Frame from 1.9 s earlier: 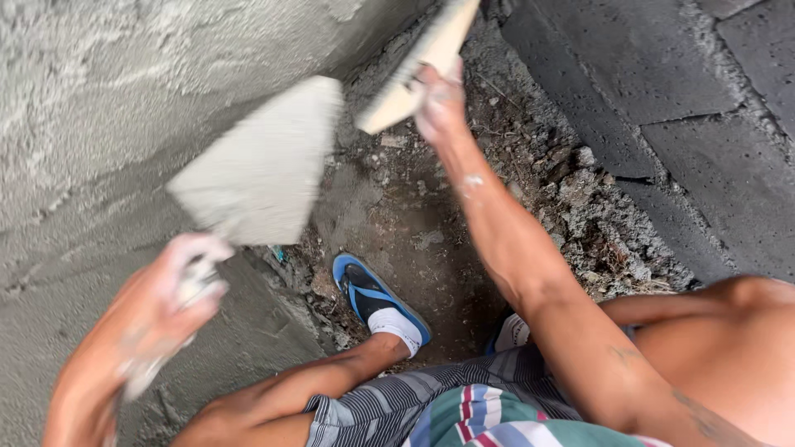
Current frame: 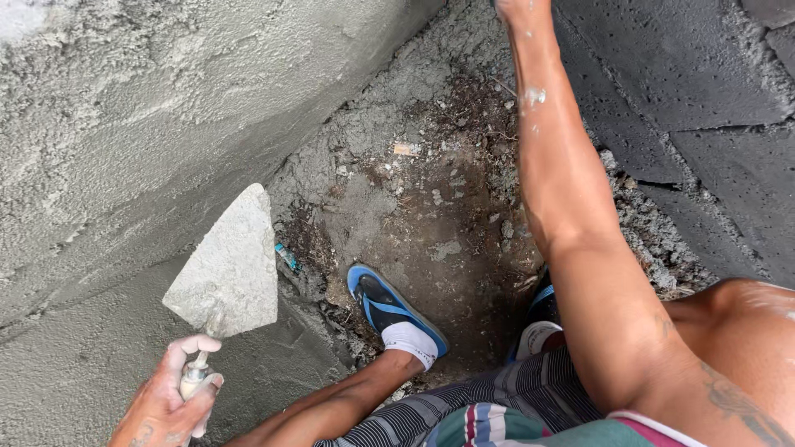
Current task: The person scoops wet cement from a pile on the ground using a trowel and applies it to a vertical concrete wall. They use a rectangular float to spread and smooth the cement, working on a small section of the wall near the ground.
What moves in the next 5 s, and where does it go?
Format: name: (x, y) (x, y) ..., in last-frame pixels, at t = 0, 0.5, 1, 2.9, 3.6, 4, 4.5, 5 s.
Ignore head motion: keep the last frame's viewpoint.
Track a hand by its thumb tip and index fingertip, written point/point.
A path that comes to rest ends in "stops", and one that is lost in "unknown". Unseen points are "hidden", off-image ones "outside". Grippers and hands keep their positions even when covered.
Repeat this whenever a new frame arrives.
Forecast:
pointed metal trowel with wooden handle: (226, 288) (231, 276) (239, 270) (249, 281) (244, 284) (244, 273) (259, 258) (243, 299)
orange rectangular float with wooden handle: hidden (367, 11) (264, 95) (156, 76) (325, 16) (271, 41) (238, 13) (308, 45)
left hand: (223, 378)/(212, 344) (226, 369)/(218, 330) (230, 366)/(222, 330) (247, 360)/(241, 332) (244, 355)/(237, 323) (238, 348)/(237, 322) (250, 338)/(246, 300) (244, 369)/(237, 342)

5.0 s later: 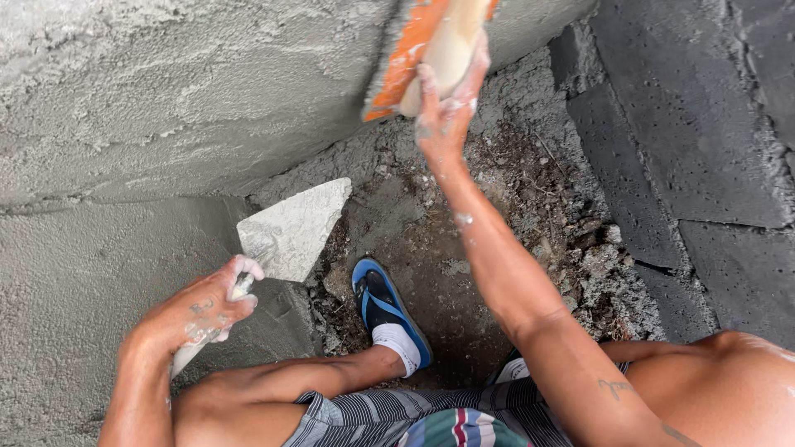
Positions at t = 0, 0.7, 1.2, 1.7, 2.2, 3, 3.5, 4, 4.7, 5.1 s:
pointed metal trowel with wooden handle: (281, 242) (271, 259) (274, 255) (273, 252) (279, 248) (314, 272) (260, 332) (186, 413) (358, 364) (336, 267)
orange rectangular float with wooden handle: (432, 43) (398, 92) (423, 68) (433, 102) (481, 70) (277, 130) outside (559, 393) (683, 293) (533, 230)
left hand: (262, 305)/(261, 281) (254, 329)/(254, 303) (254, 324)/(251, 302) (252, 318)/(251, 296) (260, 314)/(258, 287) (305, 300)/(309, 276) (238, 412)/(233, 356) outside/(239, 439) outside/(384, 443) (357, 332)/(348, 309)
right hand: (425, 65)/(484, 30) (385, 139)/(417, 110) (408, 96)/(456, 65) (412, 152)/(439, 123) (460, 84)/(508, 56) (273, 201)/(308, 148) (741, 415)/(734, 339) outside/(518, 434) (653, 318)/(629, 305) (488, 224)/(480, 228)

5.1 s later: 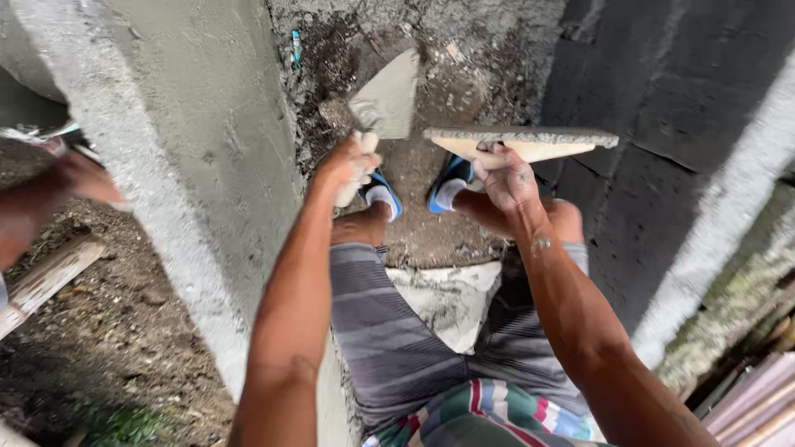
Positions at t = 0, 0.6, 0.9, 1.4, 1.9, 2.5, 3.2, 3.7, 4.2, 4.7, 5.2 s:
pointed metal trowel with wooden handle: (380, 112) (338, 95) (346, 79) (359, 94) (353, 85) (353, 94) (398, 134) (527, 212) (477, 307) (391, 352) (380, 337)
orange rectangular float with wooden handle: (519, 143) (422, 6) outside outside outside (406, 24) (546, 161) (519, 278) (447, 271) (377, 293) (392, 305)
left hand: (385, 159)/(376, 142) (326, 124)/(325, 115) (334, 111)/(338, 96) (345, 110)/(343, 110) (342, 107)/(340, 106) (336, 123)/(331, 119) (381, 173)/(375, 165) (477, 282)/(481, 248) (456, 282)/(456, 264) (384, 290)/(387, 283) unknown
right hand: (502, 131)/(495, 131) outside outside (286, 29)/(294, 9) outside (378, 42)/(388, 31) (518, 175)/(531, 172) (513, 284)/(515, 279) (454, 299)/(458, 283) (375, 348)/(375, 342) (382, 335)/(376, 340)

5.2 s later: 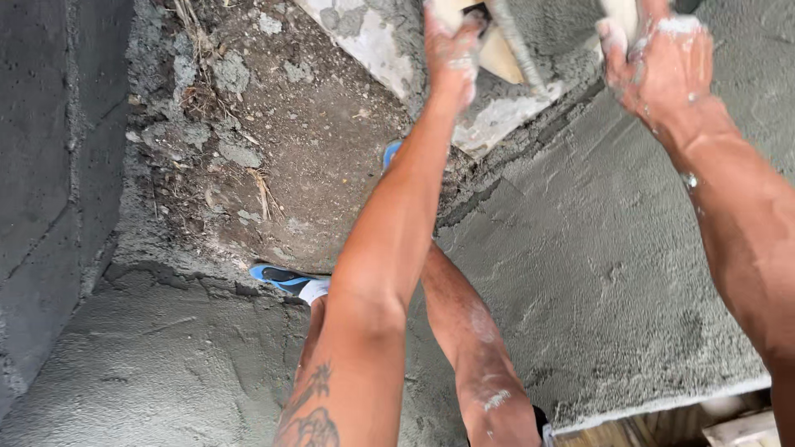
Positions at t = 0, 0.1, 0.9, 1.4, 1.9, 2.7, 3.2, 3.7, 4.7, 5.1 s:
pointed metal trowel with wooden handle: (617, 12) (599, 8) (384, 240) (181, 387) outside (451, 194) (521, 81) (478, 141) (129, 420) (287, 293)
orange rectangular float with wooden handle: (500, 59) (507, 27) (274, 237) (216, 377) outside (273, 313) (424, 101) (388, 130) (282, 413) (268, 382)
right hand: (601, 22)/(634, 11) (590, 38)/(609, 22) (440, 343)/(437, 316) outside/(295, 441) outside/(198, 446) (453, 241)/(454, 253) (512, 95)/(529, 79) (517, 217)/(512, 217) outside/(203, 443) (334, 341)/(340, 337)

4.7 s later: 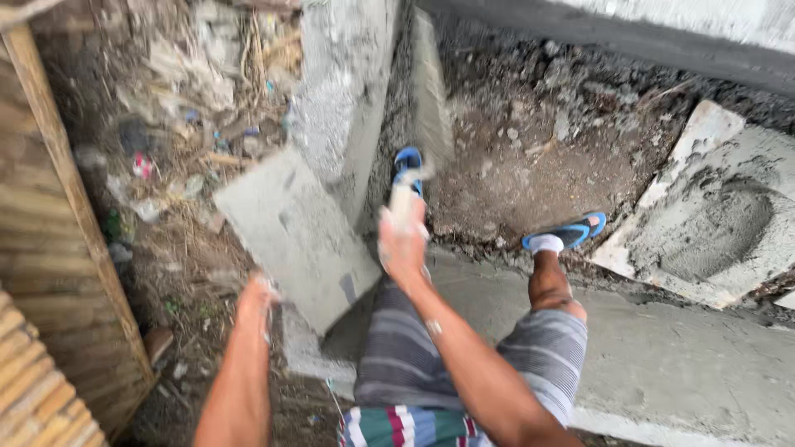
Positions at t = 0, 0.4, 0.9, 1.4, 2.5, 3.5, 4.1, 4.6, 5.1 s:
pointed metal trowel with wooden handle: (426, 124) (571, 216) (682, 280) hidden (774, 236) (681, 261) (659, 263) (661, 260) outside
orange rectangular float with wooden handle: (298, 238) (435, 223) (591, 221) (642, 219) (326, 241) (495, 201) (634, 227) (669, 235) (548, 200)
left hand: (280, 254)/(294, 247) (423, 236)/(441, 220) (590, 225)/(600, 206) (658, 204)/(657, 190) (316, 263)/(325, 244) (495, 194)/(499, 189) (645, 223)/(648, 202) (659, 237)/(669, 210) (548, 213)/(530, 188)
right hand: (390, 213)/(411, 200) (536, 259)/(528, 260) (658, 289)/(651, 298) (680, 253)/(675, 256) (774, 253)/(763, 225) (646, 279)/(638, 277) (647, 268)/(641, 271) (639, 295)/(633, 292) outside

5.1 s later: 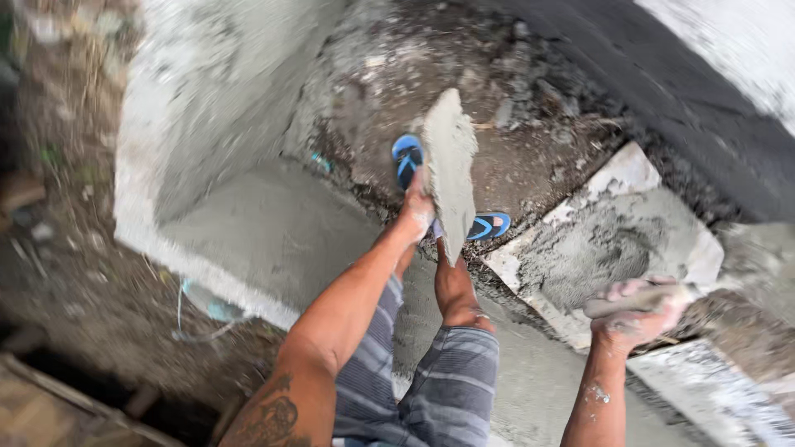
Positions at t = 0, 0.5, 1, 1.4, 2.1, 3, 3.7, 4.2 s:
pointed metal trowel with wooden handle: (739, 267) (436, 14) (439, 88) (335, 115) (374, 101) (197, 112) (199, 118) (196, 128)
orange rectangular float with wooden handle: (450, 171) (299, 188) (362, 130) (384, 98) (418, 54) outside outside outside
left hand: (445, 185)/(438, 152) (304, 191)/(301, 172) (363, 143)/(348, 134) (392, 145)/(410, 136) (411, 158)/(406, 136) (260, 130)/(259, 126) (256, 135)/(255, 132) (249, 142)/(251, 142)
right hand: (675, 300)/(657, 280) (374, 110)/(393, 105) (439, 184)/(436, 170) (377, 151)/(369, 139) (426, 87)/(427, 69) outside outside outside

